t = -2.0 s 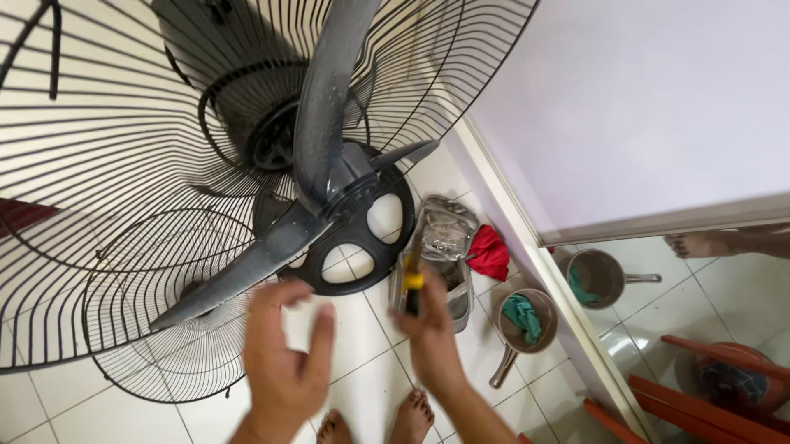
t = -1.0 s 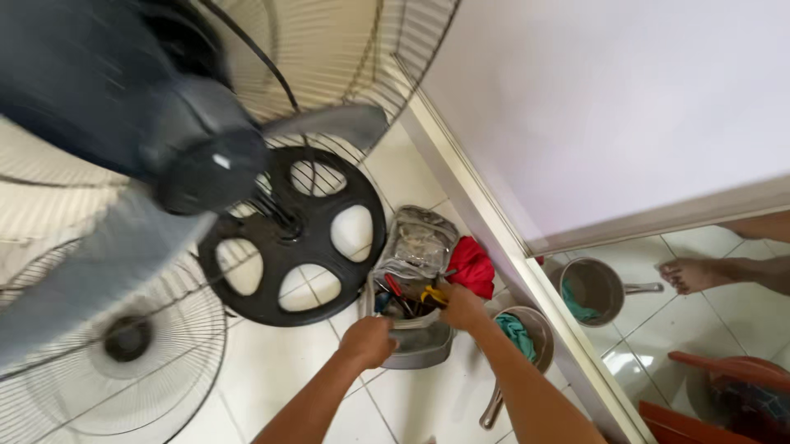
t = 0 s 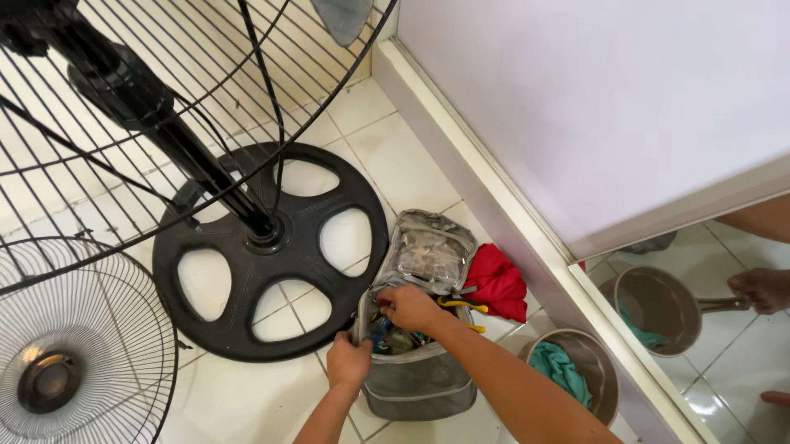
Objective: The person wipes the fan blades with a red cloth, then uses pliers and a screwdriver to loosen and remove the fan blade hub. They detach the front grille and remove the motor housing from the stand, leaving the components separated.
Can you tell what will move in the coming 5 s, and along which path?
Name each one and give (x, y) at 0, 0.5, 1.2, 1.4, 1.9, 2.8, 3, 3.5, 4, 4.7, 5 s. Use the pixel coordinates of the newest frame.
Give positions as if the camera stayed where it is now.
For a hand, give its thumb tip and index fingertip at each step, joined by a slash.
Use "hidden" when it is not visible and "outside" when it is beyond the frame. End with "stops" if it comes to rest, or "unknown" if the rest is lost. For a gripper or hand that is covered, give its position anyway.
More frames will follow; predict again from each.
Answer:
green metal wrench: hidden hidden hidden hidden (383, 329) (356, 205) (274, 162) (196, 220) (194, 155) (240, 221) (217, 116)
left hand: (369, 342)/(348, 335) (363, 345)/(361, 327) (385, 354)/(362, 307) (396, 349)/(370, 335) (375, 331)/(376, 330) (377, 171)/(379, 156) (289, 115)/(286, 67) (174, 118)/(210, 101) outside/(119, 34) (167, 146)/(182, 137) unknown
right hand: (386, 315)/(383, 307) (403, 336)/(394, 312) (387, 288)/(389, 281) (390, 332)/(389, 326) (391, 347)/(396, 342) (393, 100)/(383, 86) (322, 13)/outside (232, 52)/(212, 59) (247, 186)/(248, 163) (282, 230)/(253, 136) (235, 129)/(211, 27)

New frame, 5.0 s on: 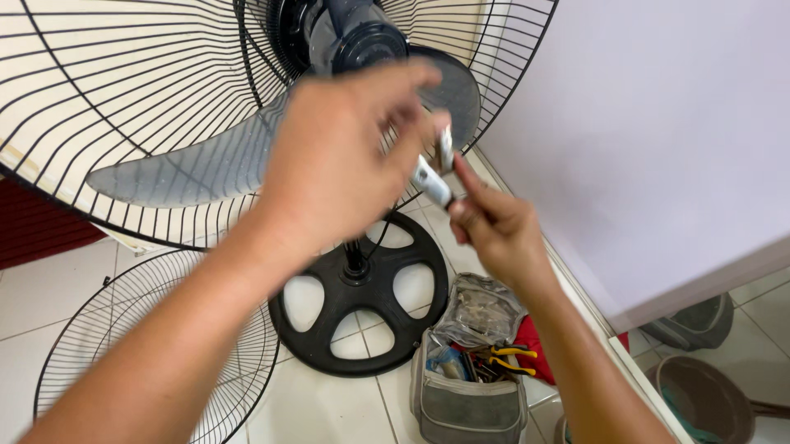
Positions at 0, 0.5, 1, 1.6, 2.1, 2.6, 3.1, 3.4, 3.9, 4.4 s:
green metal wrench: (447, 200) (420, 118) (410, 136) (446, 67) (437, 64) (441, 52) (447, 70) (446, 75) (427, 112) (429, 113)
gray three-blade fan propeller: (352, 49) (320, 46) (321, 61) (317, 64) (306, 63) (308, 72) (315, 78) (319, 79) (331, 73) (333, 72)
black round blade cap: (373, 52) (344, 54) (348, 70) (347, 77) (341, 86) (352, 93) (361, 105) (360, 106) (372, 96) (372, 101)
left hand: (434, 126)/(428, 90) (336, 68)/outside (338, 77)/(322, 32) (335, 77)/(318, 39) (326, 62)/(321, 32) (337, 53)/(326, 32) (342, 27)/(325, 44) (327, 13)/(297, 45) (329, 0)/(301, 39) outside/(304, 38)
right hand: (455, 207)/(454, 163) (425, 124)/(413, 71) (408, 144)/(402, 86) (486, 60)/(412, 37) (407, 113)/(370, 34) (414, 106)/(351, 29) (397, 117)/(434, 73) (389, 127)/(433, 83) (374, 138)/(421, 110) (371, 138)/(419, 109)

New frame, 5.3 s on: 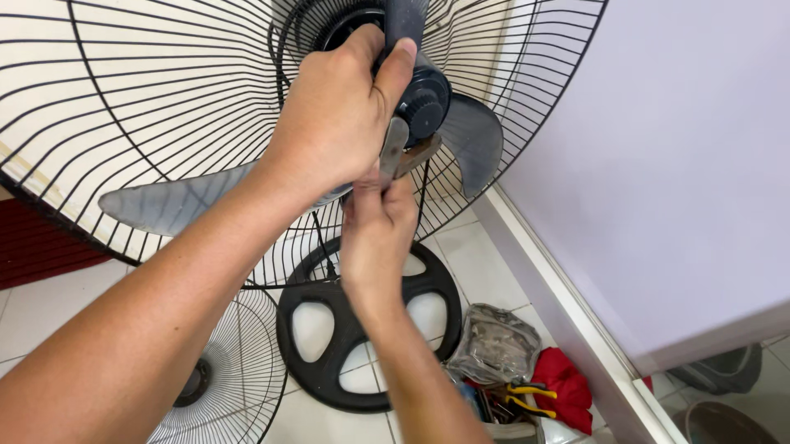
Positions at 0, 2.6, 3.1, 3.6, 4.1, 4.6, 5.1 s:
green metal wrench: (386, 173) (514, 364) outside stops
gray tool bag: (494, 385) (494, 385) (498, 380) (478, 388) (482, 401) (520, 439) (520, 439)
gray three-blade fan propeller: (407, 92) hidden hidden hidden (413, 103) (381, 97) (374, 105)
black round blade cap: (423, 111) (416, 103) (416, 103) (416, 103) (416, 103) (416, 103) (394, 114)
right hand: (372, 158)/(360, 184) (518, 376)/(510, 364) (504, 332)/(508, 321) (495, 353)/(493, 336) outside/(438, 405) (404, 296)/(426, 293) (370, 124)/(413, 143)

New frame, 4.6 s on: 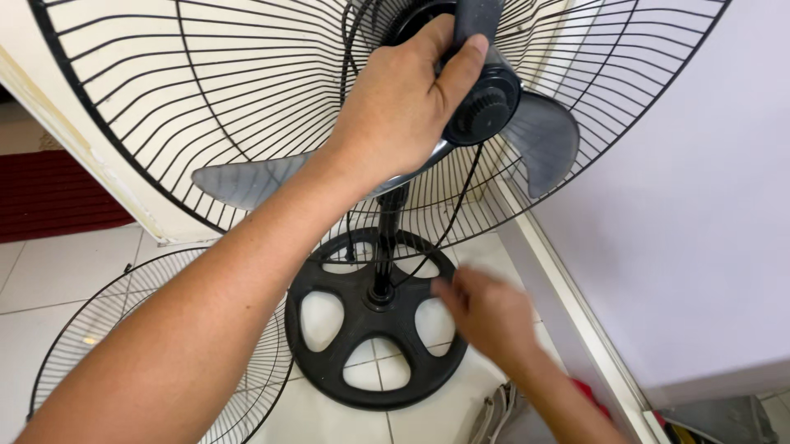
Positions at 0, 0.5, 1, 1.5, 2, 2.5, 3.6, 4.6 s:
gray three-blade fan propeller: (469, 96) (463, 104) (460, 156) (474, 152) (477, 159) (468, 150) (443, 187) (441, 183)
black round blade cap: (486, 113) (477, 115) (473, 188) (487, 176) (486, 194) (479, 185) (452, 209) (449, 213)
left hand: (476, 42)/(457, 60) (463, 63)/(449, 63) (452, 146)/(440, 183) (458, 140)/(445, 190) (466, 150)/(447, 164) (456, 147)/(444, 154) (404, 183)/(421, 187) (400, 180)/(415, 184)
right hand: (444, 300)/(466, 298) (454, 122)/(494, 146) (493, 177)/(451, 225) (495, 172)/(467, 229) (513, 186)/(461, 218) (493, 176)/(471, 222) (468, 215)/(446, 238) (493, 209)/(418, 256)

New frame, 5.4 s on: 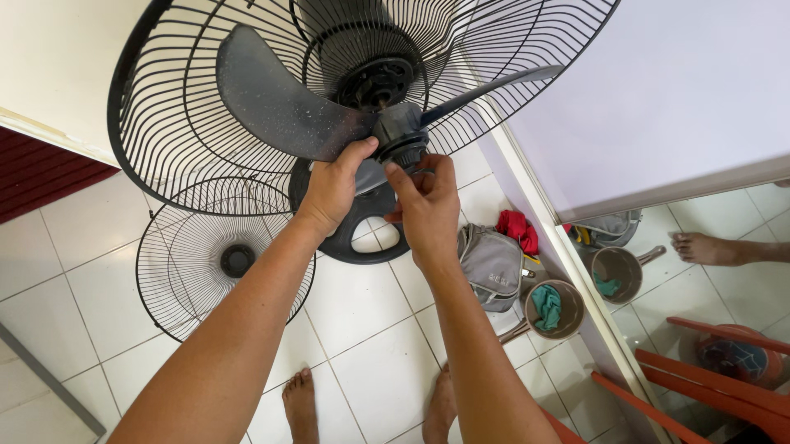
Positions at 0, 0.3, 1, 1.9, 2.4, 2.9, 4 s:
gray three-blade fan propeller: (397, 127) (396, 125) (394, 129) (397, 129) (369, 124) (379, 119) (399, 106)
black round blade cap: (406, 154) (403, 152) (399, 154) (342, 258) (270, 287) (266, 262) (292, 257)
left hand: (368, 139)/(379, 137) (366, 140)/(378, 136) (364, 142)/(375, 136) (360, 260)/(353, 245) (285, 290)/(264, 287) (280, 260)/(261, 259) (305, 262)/(283, 249)
right hand: (395, 163)/(409, 166) (399, 159)/(406, 165) (414, 152)/(390, 179) (377, 246)/(389, 201) (371, 173)/(376, 119) (404, 134)/(395, 125) (418, 107)/(412, 99)

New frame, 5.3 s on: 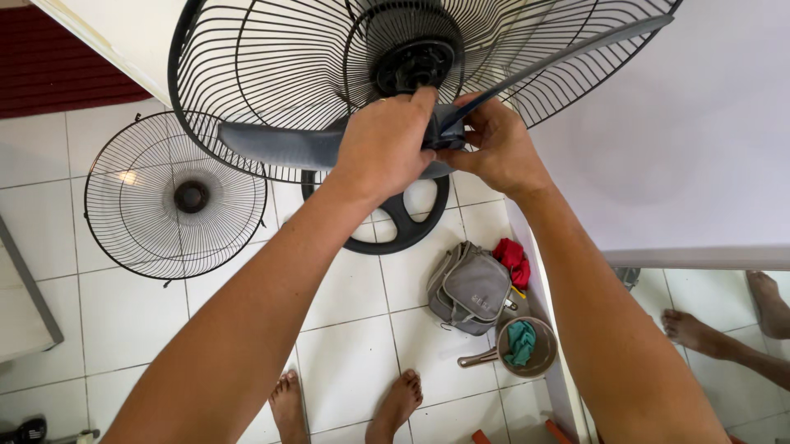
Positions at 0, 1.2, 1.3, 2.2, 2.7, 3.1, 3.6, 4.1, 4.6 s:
gray three-blade fan propeller: (438, 127) outside outside (148, 194) (185, 184) (170, 188) (95, 213) stops
left hand: (431, 155)/(428, 103) (20, 268)/outside outside (142, 191)/(146, 197) (177, 177)/(180, 182) (158, 178)/(149, 170) (65, 200)/(57, 174) (59, 222)/(13, 67) (122, 163)/(106, 74)
right hand: (440, 159)/(450, 111) (66, 250)/(64, 212) (31, 239)/(26, 199) (153, 186)/(158, 178) (186, 167)/(190, 165) (176, 170)/(175, 164) (99, 204)/(94, 194) (80, 295)/(88, 260) (172, 332)/(169, 290)

